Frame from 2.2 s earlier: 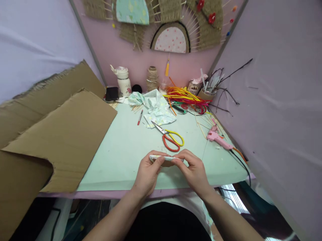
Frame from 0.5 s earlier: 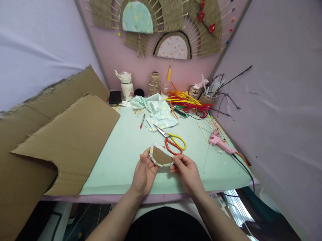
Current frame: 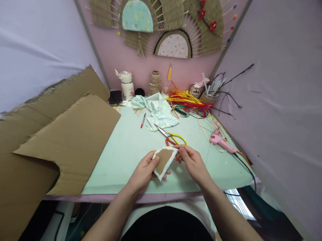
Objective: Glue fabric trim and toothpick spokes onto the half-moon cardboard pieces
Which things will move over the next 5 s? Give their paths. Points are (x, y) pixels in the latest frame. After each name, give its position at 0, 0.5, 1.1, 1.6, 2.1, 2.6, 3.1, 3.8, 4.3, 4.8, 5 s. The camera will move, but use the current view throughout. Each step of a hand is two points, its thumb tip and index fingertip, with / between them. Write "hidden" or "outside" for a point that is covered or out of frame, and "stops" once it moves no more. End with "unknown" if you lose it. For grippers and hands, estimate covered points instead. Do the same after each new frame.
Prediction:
larger fabric-trimmed cardboard half-moon: (164, 161) (162, 161) (157, 154) (149, 150) (154, 153) (158, 155) stops
smaller fabric-trimmed cardboard half-moon: hidden hidden hidden hidden hidden hidden hidden (119, 128) (119, 128) (118, 138) (122, 135)
scissors with red and yellow handles: (171, 137) (171, 137) (171, 139) (173, 137) (189, 127) stops
mint patterned fabric: (157, 110) (157, 110) (157, 110) (157, 110) (157, 110) (154, 107) (150, 99) (140, 59) (129, 74) (100, 88) (92, 69)
left hand: (162, 154)/(165, 152) (156, 149)/(162, 152) (146, 144)/(158, 146) (150, 153)/(150, 144) (152, 155)/(152, 145) (160, 138)/(159, 135) (148, 114)/(145, 105) (131, 74)/(131, 74) (129, 68)/(129, 68) (109, 95)/(112, 93) (105, 79)/(104, 76)
right hand: (179, 147)/(172, 149) (181, 145)/(172, 155) (179, 143)/(178, 143) (179, 141)/(178, 141) (190, 128)/(192, 128) (161, 114)/(162, 109) (162, 92)/(162, 89) (155, 45)/(153, 43) (135, 87)/(130, 84) (122, 147)/(116, 134) (127, 142)/(125, 135)

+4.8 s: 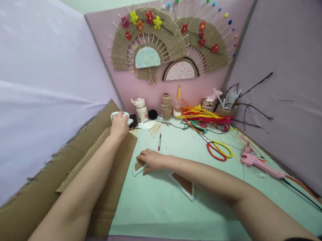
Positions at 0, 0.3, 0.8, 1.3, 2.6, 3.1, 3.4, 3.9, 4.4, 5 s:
larger fabric-trimmed cardboard half-moon: (184, 185) (184, 185) (184, 185) (184, 185) (184, 185) (184, 185) (184, 185) (184, 185) (193, 175) (194, 173)
smaller fabric-trimmed cardboard half-moon: (140, 166) (144, 164) (192, 153) (191, 153) (188, 159) (188, 159) (190, 157) (193, 152) stops
mint patterned fabric: (121, 118) (115, 104) (124, 105) (181, 91) (177, 100) stops
bunch of toothpicks: (155, 129) (155, 129) (155, 129) (155, 129) (156, 127) (158, 125) (160, 127) (166, 131) (170, 148) (170, 151)
left hand: (128, 123)/(131, 120) (125, 110)/(124, 108) (127, 110)/(131, 105) (178, 92)/(181, 88) (155, 128)/(153, 126) (159, 130)/(156, 127) unknown
right hand: (143, 174)/(137, 160) (148, 169)/(145, 160) (194, 157)/(194, 151) (191, 159)/(190, 149) (190, 164)/(189, 153) (191, 163)/(189, 151) (193, 161)/(191, 147) (186, 169)/(185, 153) (201, 179)/(190, 163) (206, 191)/(200, 180)

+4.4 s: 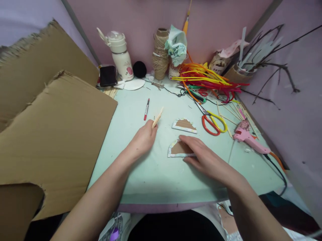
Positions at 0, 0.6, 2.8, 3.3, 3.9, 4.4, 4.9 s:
bunch of toothpicks: (157, 118) (158, 121) (152, 126) stops
single toothpick: hidden hidden hidden (144, 115) (164, 148) (164, 154) (160, 156)
pink hot glue gun: (249, 139) (249, 139) hidden (217, 146) (210, 161) (207, 164) (201, 173)
left hand: (155, 127)/(155, 131) (156, 130)/(157, 122) (145, 116)/(145, 120) (144, 109)/(143, 114) (152, 145)/(155, 150) (150, 154)/(153, 157) (145, 156)/(149, 159)
right hand: (188, 154)/(180, 137) (193, 167)/(188, 156) unknown

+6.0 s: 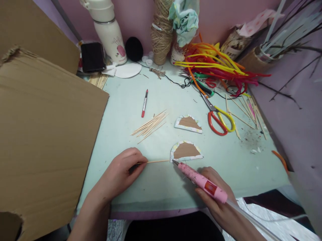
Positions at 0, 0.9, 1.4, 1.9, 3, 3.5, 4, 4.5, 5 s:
single toothpick: (159, 161) (161, 162) (162, 162) (166, 162) stops
pink hot glue gun: (204, 183) (207, 184) (209, 186) (233, 179) (226, 174) (245, 152) (259, 136) (271, 146) (271, 146)
left hand: (144, 162)/(148, 165) (144, 163)/(149, 166) (145, 164)/(150, 166) (151, 163)/(155, 165) (150, 162)/(156, 163) (149, 163)/(155, 163) (151, 163)/(156, 163) (165, 163)/(166, 160) (166, 165)/(166, 162)
right hand: (196, 184)/(195, 182) (199, 185)/(191, 172) (202, 188)/(193, 176) (220, 179)/(212, 172) (215, 175)/(209, 171) unknown

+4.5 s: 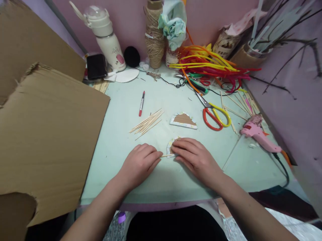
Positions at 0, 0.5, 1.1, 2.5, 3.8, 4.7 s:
left hand: (159, 157)/(162, 155) (161, 159)/(162, 157) (163, 160)/(162, 162) (162, 158)/(162, 159) (161, 158)/(162, 156) (161, 158)/(162, 156)
right hand: (175, 156)/(170, 150) (178, 153)/(169, 149) (177, 152)/(169, 150) (180, 154)/(172, 147) (183, 152)/(174, 150) (183, 152)/(174, 150)

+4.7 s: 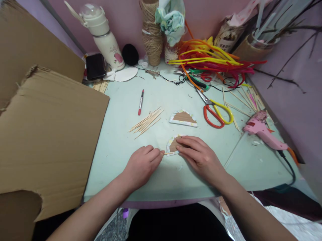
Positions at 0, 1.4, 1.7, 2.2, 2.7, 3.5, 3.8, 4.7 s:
left hand: (161, 157)/(162, 154) (158, 156)/(163, 152) (163, 156)/(164, 151) (144, 153)/(147, 145) (159, 156)/(163, 154) (166, 155)/(160, 161) (166, 155)/(160, 161) (161, 156)/(164, 155)

